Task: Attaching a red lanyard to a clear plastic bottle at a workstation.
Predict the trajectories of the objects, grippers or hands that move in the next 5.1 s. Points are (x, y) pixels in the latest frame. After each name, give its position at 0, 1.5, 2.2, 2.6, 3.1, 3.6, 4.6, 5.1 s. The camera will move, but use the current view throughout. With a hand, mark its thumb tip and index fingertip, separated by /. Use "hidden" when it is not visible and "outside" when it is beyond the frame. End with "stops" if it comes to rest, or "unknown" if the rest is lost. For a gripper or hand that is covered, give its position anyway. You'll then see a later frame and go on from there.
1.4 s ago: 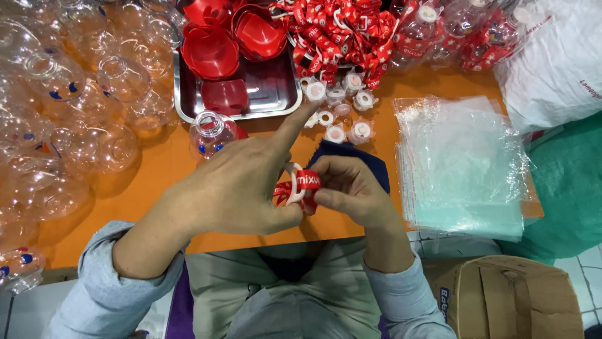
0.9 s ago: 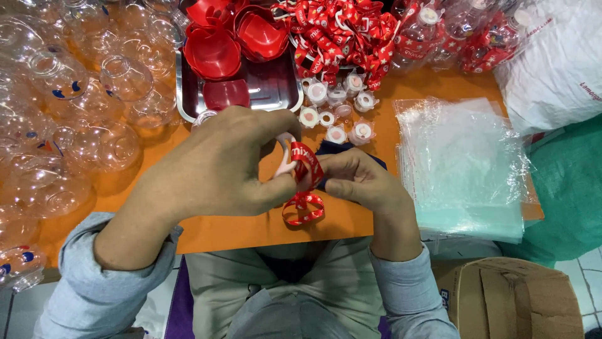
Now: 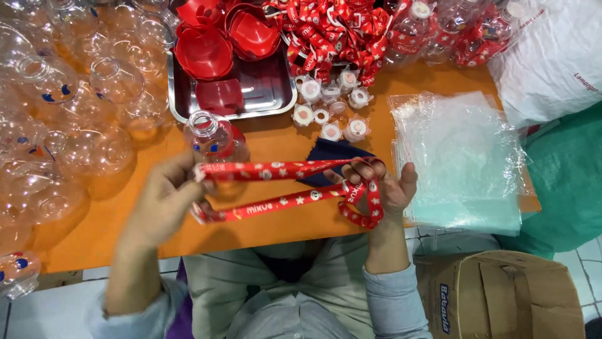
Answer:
red lanyard with pale ring: (296, 186) (303, 199) (305, 197) (298, 199) (282, 202) (285, 185) (282, 144) (268, 187)
left hand: (207, 179)/(213, 171) (253, 197)/(255, 172) (231, 200)/(242, 173) (228, 199)/(226, 170) (247, 198)/(256, 171) (253, 183)/(264, 154) (179, 125)/(184, 103) (183, 176)/(182, 168)
right hand: (412, 162)/(379, 172) (344, 167)/(335, 167) (376, 163)/(339, 174) (378, 165)/(359, 169) (315, 190)/(329, 158) (343, 150)/(330, 151) (385, 136)/(394, 115) (344, 171)/(351, 161)

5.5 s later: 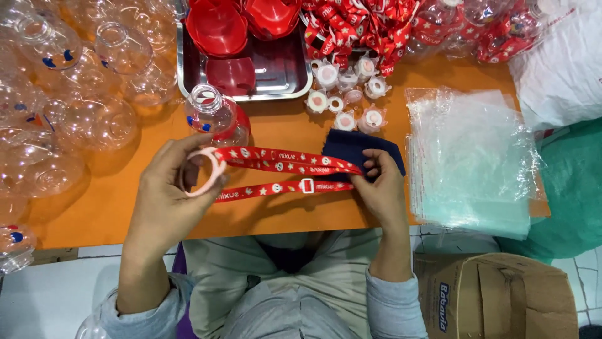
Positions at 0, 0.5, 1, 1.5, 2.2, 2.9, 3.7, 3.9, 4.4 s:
red lanyard with pale ring: (273, 169) (295, 186) (301, 152) (311, 161) (305, 181) (237, 167) (241, 156) (236, 160) (243, 162)
clear plastic bottle with blue eyes and red cape: (216, 120) (216, 120) (216, 120) (216, 120) (216, 120) (216, 120) (216, 120) (216, 120) (238, 132)
left hand: (222, 178)/(213, 140) (279, 190)/(286, 129) (218, 161)/(237, 133) (216, 186)/(216, 150) (240, 185)/(233, 145) (192, 115)/(197, 134) (195, 118)/(201, 125) (189, 113)/(192, 119) (210, 106)/(219, 110)
right hand: (354, 173)/(363, 155) (287, 159)/(292, 175) (395, 87)/(385, 122) (442, 90)/(429, 107) (337, 124)/(331, 146) (282, 108)/(285, 123) (263, 111)/(259, 117) (238, 117)/(238, 123) (241, 101)/(237, 102)

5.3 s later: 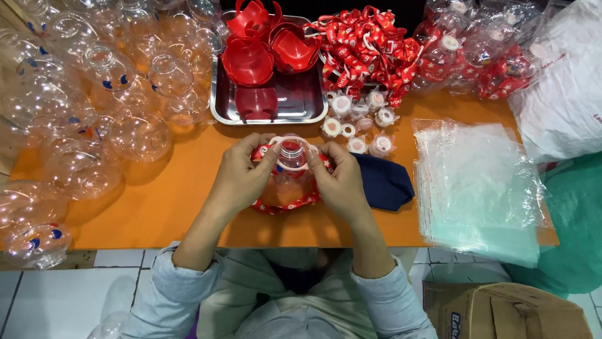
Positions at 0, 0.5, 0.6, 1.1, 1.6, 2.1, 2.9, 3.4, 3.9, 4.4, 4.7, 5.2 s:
left hand: (281, 150)/(277, 154) (276, 154)/(270, 151) (279, 152)/(274, 145) (268, 141)/(266, 151) (263, 143)/(260, 152) (261, 143)/(258, 151) (278, 143)/(269, 151) (281, 147)/(273, 172) (284, 165)/(279, 168) (277, 174)/(274, 172) (268, 171)/(264, 172) (262, 169)/(256, 176)
right hand: (308, 152)/(308, 162) (303, 148)/(304, 162) (304, 145)/(303, 159) (304, 143)/(308, 161) (313, 147)/(318, 158) (315, 145)/(317, 154) (311, 147)/(312, 164) (312, 162)/(317, 169) (304, 168)/(309, 169) (303, 173)/(306, 169) (304, 163)/(309, 160) (311, 150)/(300, 136)

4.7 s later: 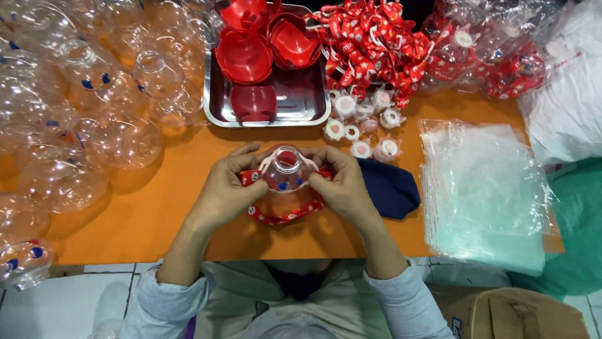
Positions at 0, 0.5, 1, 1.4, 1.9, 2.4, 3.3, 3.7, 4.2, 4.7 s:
clear plastic bottle with blue eyes and red cape: (287, 176) (287, 179) (283, 178) (280, 178) (277, 171) (288, 173) (287, 166) (285, 165) (282, 158) (303, 176)
left hand: (266, 186)/(262, 186) (259, 179)/(252, 186) (259, 177)/(249, 187) (258, 177)/(248, 189) (257, 172)/(269, 153) (264, 170)/(279, 154) (267, 156)/(281, 148) (263, 156)/(279, 145) (261, 154)/(271, 140) (284, 164)/(302, 158)
right hand: (305, 176)/(311, 174) (312, 160)/(301, 145) (306, 155)/(289, 143) (307, 155)/(290, 150) (289, 162)/(289, 151) (302, 168)/(302, 163) (310, 175)/(312, 184) (307, 162)/(304, 180) (307, 152)/(300, 171) (334, 143)/(310, 139)

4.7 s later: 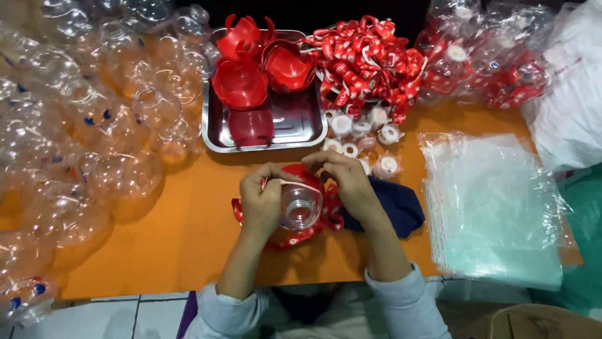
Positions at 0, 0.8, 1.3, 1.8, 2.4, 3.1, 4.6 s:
red lanyard with pale ring: (290, 226) (296, 231) (293, 232) (302, 229) (308, 225) (312, 230) (300, 225)
clear plastic bottle with blue eyes and red cape: (299, 199) (297, 192) (295, 188) (283, 175) (292, 167) (297, 173) (309, 166)
left hand: (280, 186)/(297, 180) (269, 183)/(284, 174) (269, 182)/(282, 171) (260, 172)/(271, 163) (311, 168)/(292, 132) (314, 172)/(300, 142) (268, 177)/(272, 173)
right hand: (327, 164)/(303, 161) (316, 170)/(316, 172) (311, 212)/(315, 186) (305, 184)/(301, 166) (311, 159)/(306, 155) (316, 158)/(317, 154) (304, 172)/(314, 134)

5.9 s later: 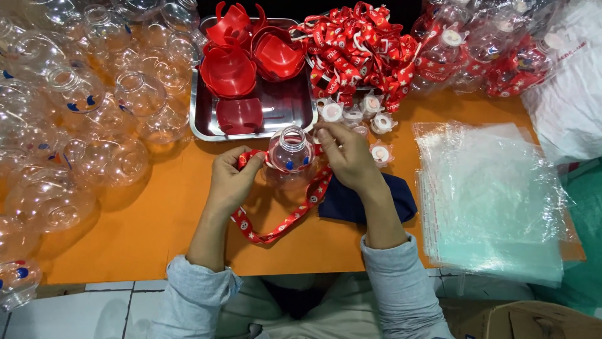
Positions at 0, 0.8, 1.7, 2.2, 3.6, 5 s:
red lanyard with pale ring: (284, 215) (282, 215) (287, 214) (284, 214) (282, 217) (294, 197)
left hand: (261, 158)/(261, 166) (270, 154)/(271, 164) (259, 155)/(263, 168) (266, 154)/(268, 169) (265, 161)/(266, 171) (210, 185)/(209, 169)
right hand: (323, 132)/(312, 126) (315, 153)/(319, 159) (318, 147)/(319, 155) (312, 152)/(316, 161) (321, 150)/(323, 160) (382, 183)/(383, 173)

